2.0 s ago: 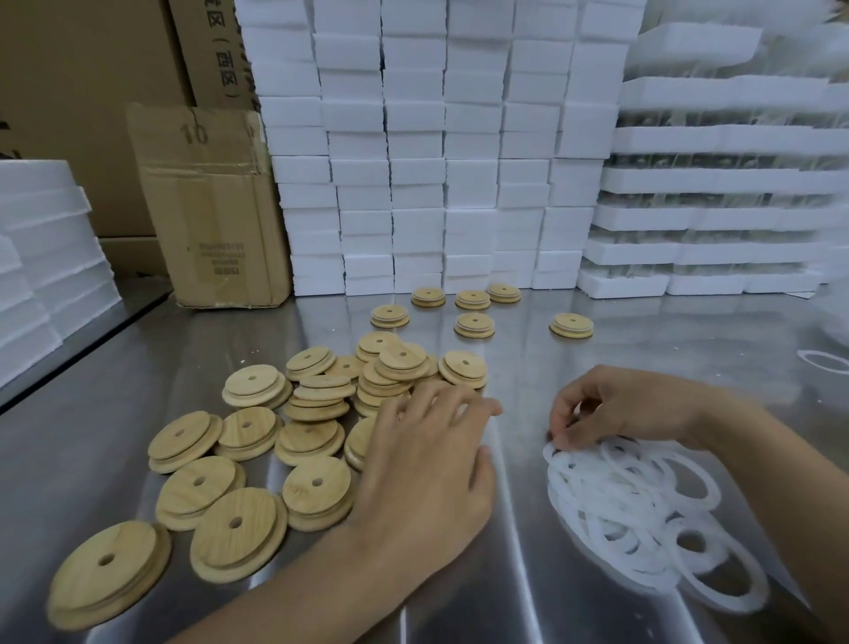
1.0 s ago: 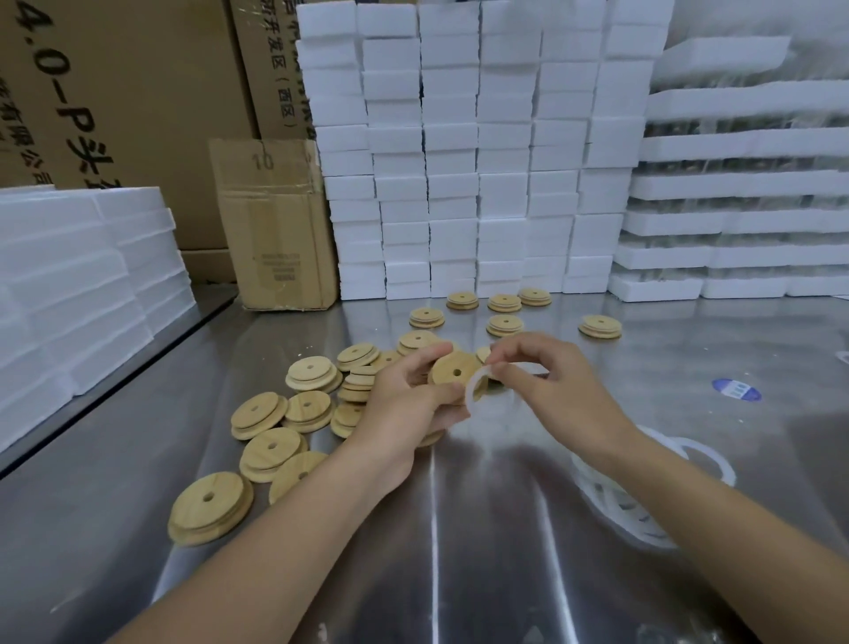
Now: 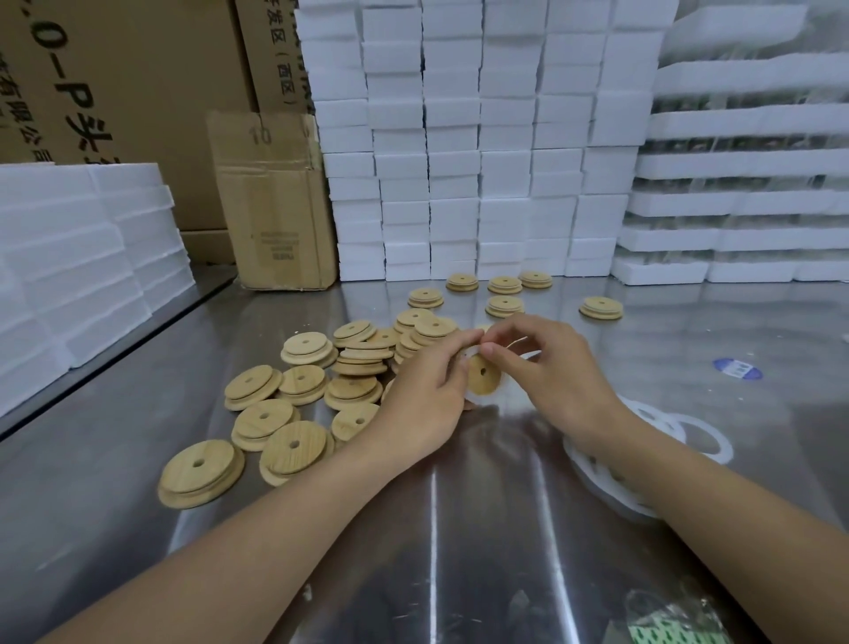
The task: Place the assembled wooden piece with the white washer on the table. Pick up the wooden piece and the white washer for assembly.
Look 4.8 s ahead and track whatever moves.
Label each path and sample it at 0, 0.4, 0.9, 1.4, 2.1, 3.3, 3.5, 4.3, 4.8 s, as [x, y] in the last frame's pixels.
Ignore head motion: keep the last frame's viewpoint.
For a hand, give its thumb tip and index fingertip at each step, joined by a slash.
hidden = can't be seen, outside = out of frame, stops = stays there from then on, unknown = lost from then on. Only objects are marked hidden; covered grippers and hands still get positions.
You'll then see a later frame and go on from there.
round wooden lid: [480, 373] [482, 371] [482, 362] [484, 366] [468, 349] [490, 356] [472, 355] [470, 356] [461, 350]
white ring washer: [486, 368] [480, 370] [480, 361] [480, 365] [469, 350] [492, 354] [472, 356] [469, 357] [464, 351]
left hand: [461, 352]/[488, 328] [462, 357]/[489, 329] [462, 348]/[481, 324] [478, 346]/[479, 325] [474, 339]/[469, 313] [486, 341]/[488, 327] [469, 337]/[472, 324] [467, 339]/[470, 328] [456, 331]/[459, 315]
right hand: [482, 345]/[481, 350] [486, 340]/[487, 347] [503, 341]/[502, 352] [493, 342]/[500, 349] [483, 340]/[498, 344] [513, 322]/[516, 329] [531, 303]/[532, 311] [481, 351]/[481, 329] [480, 350]/[489, 366]

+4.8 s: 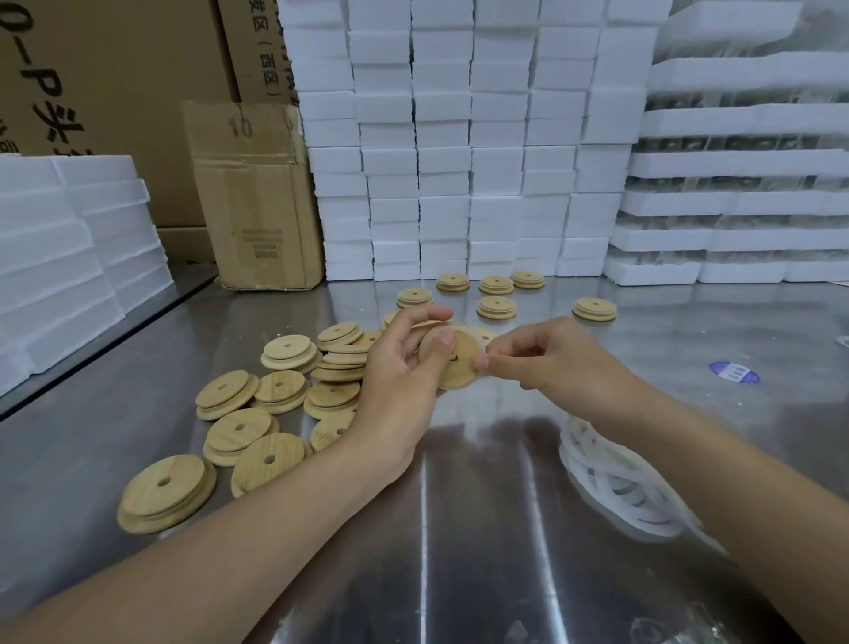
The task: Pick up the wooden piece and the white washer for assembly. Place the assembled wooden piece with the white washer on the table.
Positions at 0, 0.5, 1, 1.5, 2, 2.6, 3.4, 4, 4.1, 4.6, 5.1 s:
round wooden lid: [452, 356] [476, 364] [587, 359] [533, 291] stops
white ring washer: [455, 356] [476, 367] [587, 360] hidden hidden hidden hidden hidden hidden hidden hidden
round wooden lid: hidden hidden [380, 399] [380, 399] [410, 393] [458, 355] [464, 367] [473, 376] [473, 371] [441, 330] [442, 329]
white ring washer: hidden hidden hidden hidden [590, 414] [507, 370] [475, 376] [473, 374] [472, 368] [441, 328] [455, 337]
left hand: [447, 335]/[450, 318] [471, 352]/[476, 329] [472, 353]/[486, 339] [473, 356]/[490, 350] [431, 393]/[416, 378] [454, 327]/[471, 343] [471, 330]/[484, 355] [476, 366]/[486, 378] [466, 357]/[486, 362] [435, 332]/[441, 317] [443, 324]/[445, 315]
right hand: [472, 355]/[482, 372] [487, 351]/[491, 340] [596, 346]/[620, 361] [572, 342]/[571, 321] [579, 408]/[582, 407] [513, 339]/[508, 339] [479, 348]/[480, 350] [482, 346]/[483, 349] [490, 341]/[493, 346] [492, 317]/[492, 334] [491, 330]/[490, 343]

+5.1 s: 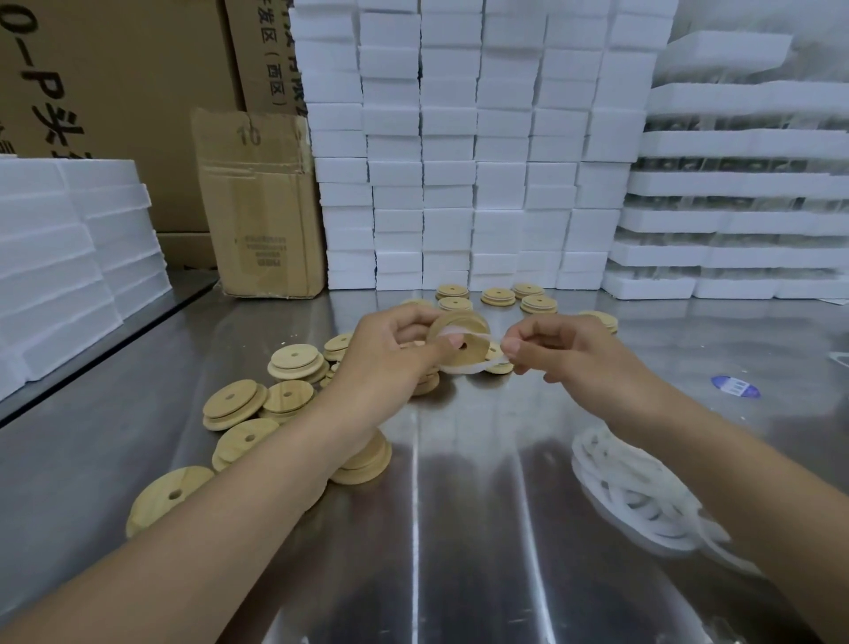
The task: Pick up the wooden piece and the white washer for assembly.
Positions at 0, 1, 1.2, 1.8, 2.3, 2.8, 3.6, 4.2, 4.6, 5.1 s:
round wooden lid: [459, 341] [462, 366] [464, 390] [461, 373] [473, 392] [463, 379] [489, 390] [486, 363] [473, 373] [476, 370]
white ring washer: [470, 349] [462, 363] [466, 388] [463, 374] [473, 390] [466, 377] [489, 390] [486, 363] [473, 370] [476, 367]
left hand: [458, 336]/[459, 327] [463, 355]/[466, 344] [479, 368]/[481, 356] [460, 354]/[462, 342] [479, 372]/[482, 359] [465, 360]/[466, 350] [480, 364]/[481, 357] [467, 345]/[469, 329] [458, 352]/[458, 345] [460, 355]/[479, 343]
right hand: [505, 342]/[504, 355] [492, 356]/[494, 368] [487, 367]/[489, 376] [490, 369]/[495, 380] [490, 368]/[495, 379] [495, 369]/[501, 386] [490, 353]/[491, 362] [696, 256]/[699, 263] [487, 353]/[488, 356] [490, 356]/[504, 363]

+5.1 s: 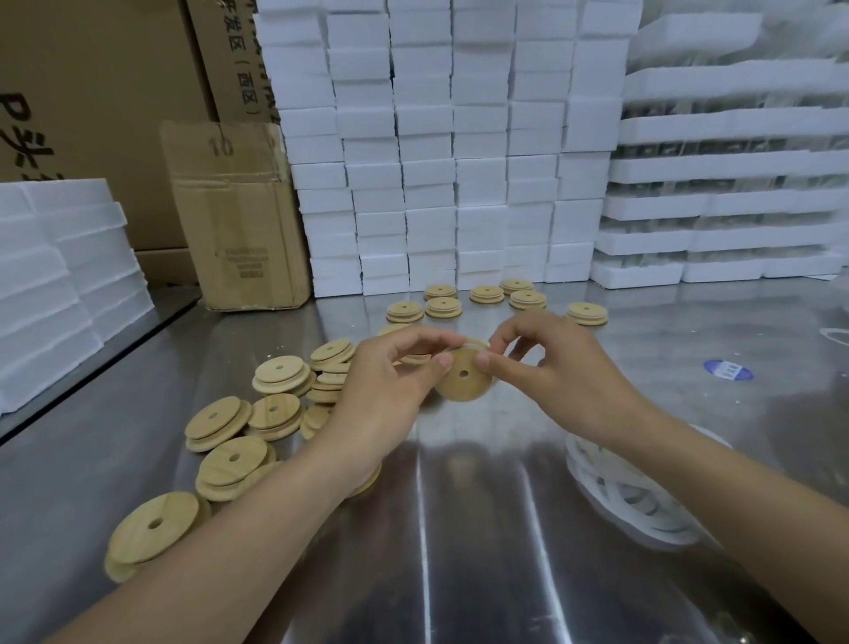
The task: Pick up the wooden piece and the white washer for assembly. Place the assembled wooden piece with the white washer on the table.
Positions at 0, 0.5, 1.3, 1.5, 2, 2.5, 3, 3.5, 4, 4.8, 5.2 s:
round wooden lid: [463, 372] [552, 347] [480, 308] stops
white ring washer: [463, 369] [552, 348] hidden hidden hidden hidden hidden hidden hidden hidden hidden
round wooden lid: [475, 352] [475, 352] [475, 352] [475, 352] [523, 385] [491, 380] [452, 366] [444, 363] [426, 354] [457, 374] [469, 384]
white ring washer: hidden hidden hidden hidden hidden hidden [593, 435] [493, 334] [490, 359] [458, 384] [470, 373]
left hand: [446, 358]/[464, 344] [435, 348]/[448, 331] [418, 349]/[437, 350] [411, 360]/[427, 354] [428, 375]/[437, 361] [460, 348]/[466, 360] [459, 361]/[462, 347] [451, 356]/[454, 349] [427, 344]/[437, 343] [439, 347]/[464, 358] [464, 366]/[483, 360]
right hand: [477, 357]/[491, 363] [564, 337]/[575, 333] [560, 352]/[561, 321] [521, 375]/[513, 339] [484, 393]/[491, 368] [473, 400]/[467, 343] [580, 440]/[570, 429] [509, 343]/[520, 344] [509, 348]/[502, 340] [475, 368]/[482, 368] [481, 347]/[492, 353]

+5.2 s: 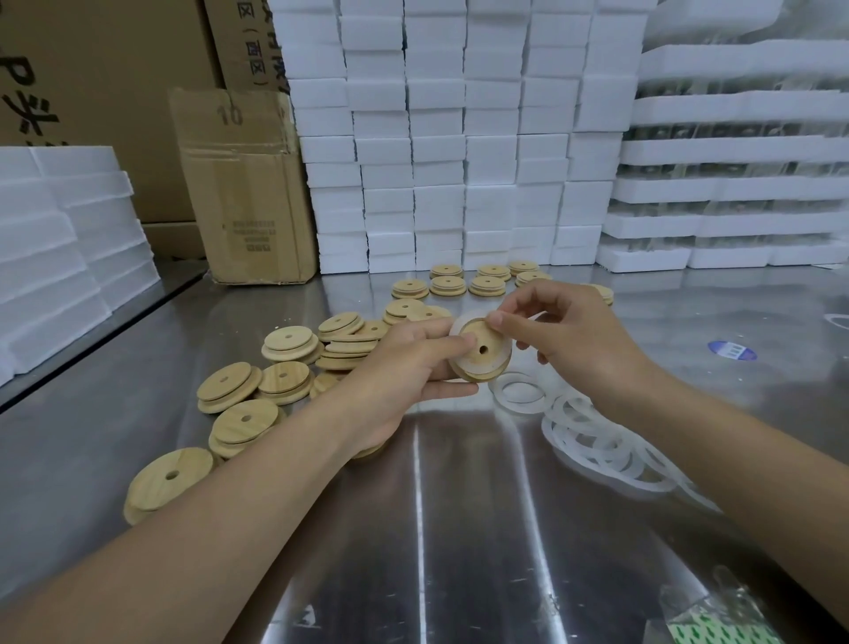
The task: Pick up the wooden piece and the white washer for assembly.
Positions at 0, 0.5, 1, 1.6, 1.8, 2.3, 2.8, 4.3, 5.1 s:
round wooden lid: [480, 349] [469, 338] [462, 338] [470, 349] [459, 342] [472, 359] [436, 326] [462, 348] [458, 344]
white ring washer: [479, 343] [470, 330] [463, 338] [474, 344] [464, 341] [473, 358] [439, 326] [460, 348] [458, 342]
left hand: [473, 336]/[492, 331] [455, 321]/[474, 319] [456, 335]/[466, 327] [471, 331]/[469, 325] [460, 327]/[456, 322] [474, 333]/[475, 328] [427, 310]/[428, 304] [469, 333]/[447, 304] [465, 328]/[444, 307]
right hand: [491, 318]/[501, 323] [496, 309]/[500, 324] [481, 343]/[495, 348] [502, 316]/[501, 330] [490, 331]/[496, 345] [480, 328]/[481, 337] [562, 274]/[558, 288] [471, 343]/[455, 312] [469, 336]/[489, 378]

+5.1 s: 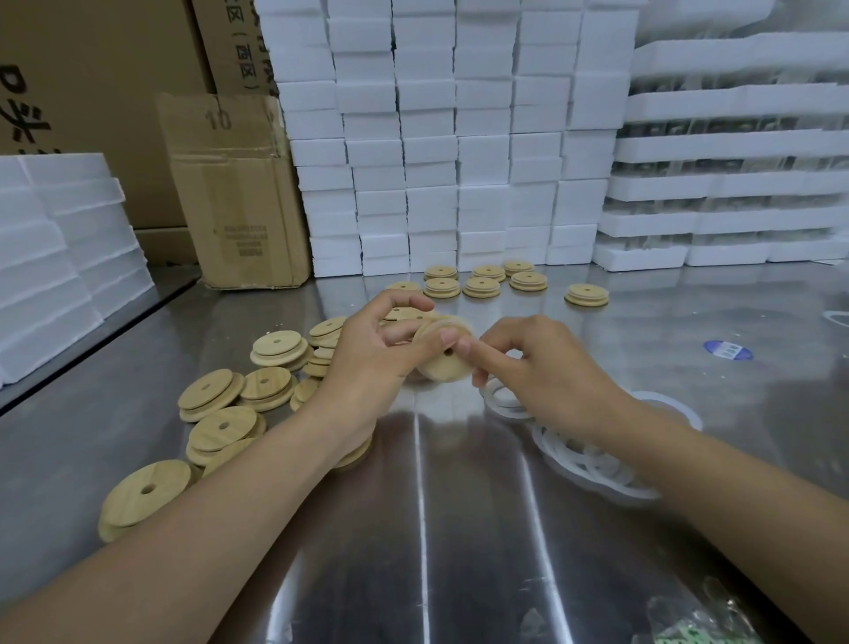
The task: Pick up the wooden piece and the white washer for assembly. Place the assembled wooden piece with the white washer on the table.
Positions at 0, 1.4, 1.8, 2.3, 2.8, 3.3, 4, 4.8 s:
round wooden lid: [444, 349] [560, 340] [563, 352] [511, 293] stops
white ring washer: [446, 347] [561, 341] [564, 353] hidden hidden hidden hidden hidden
round wooden lid: hidden hidden hidden [424, 322] [424, 322] [411, 327] [470, 350] [476, 364]
white ring washer: [505, 400] [505, 400] [505, 400] [505, 400] [508, 393] [506, 395] [478, 375] [472, 360]
left hand: [452, 332]/[431, 311] [434, 321]/[434, 302] [420, 316]/[431, 305] [419, 317]/[431, 306] [408, 348]/[416, 309] [430, 345]/[416, 311] [451, 365]/[462, 327] [463, 363]/[467, 326]
right hand: [456, 340]/[478, 383] [565, 329]/[576, 347] [569, 352]/[573, 333] [560, 343]/[559, 311] [508, 382]/[504, 380] [503, 379]/[503, 376] [485, 348]/[491, 352] [492, 335]/[494, 343]

